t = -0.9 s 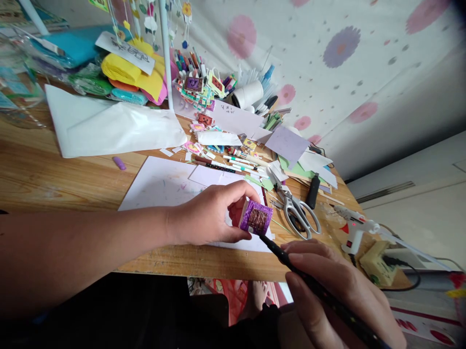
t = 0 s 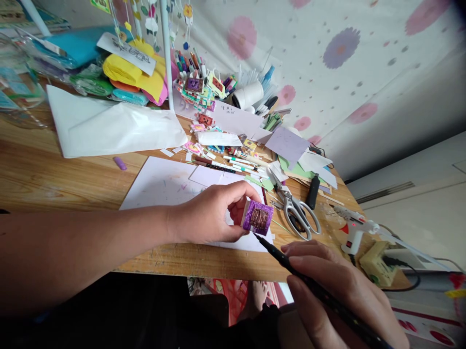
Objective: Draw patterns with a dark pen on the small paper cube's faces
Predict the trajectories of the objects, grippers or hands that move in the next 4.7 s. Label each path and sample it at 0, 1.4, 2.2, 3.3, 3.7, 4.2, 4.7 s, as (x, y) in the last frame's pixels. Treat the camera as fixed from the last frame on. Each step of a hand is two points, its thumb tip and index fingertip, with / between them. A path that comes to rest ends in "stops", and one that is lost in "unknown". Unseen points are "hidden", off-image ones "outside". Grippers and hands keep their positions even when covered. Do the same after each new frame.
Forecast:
black pen: (320, 292) (320, 293) (322, 294) (326, 293) (326, 293) (331, 294) (331, 292)
right hand: (291, 275)/(289, 264) (292, 277)/(292, 266) (294, 278)/(294, 267) (294, 276)/(295, 263) (296, 274)/(294, 260) (301, 275)/(301, 265) (304, 278)/(305, 265)

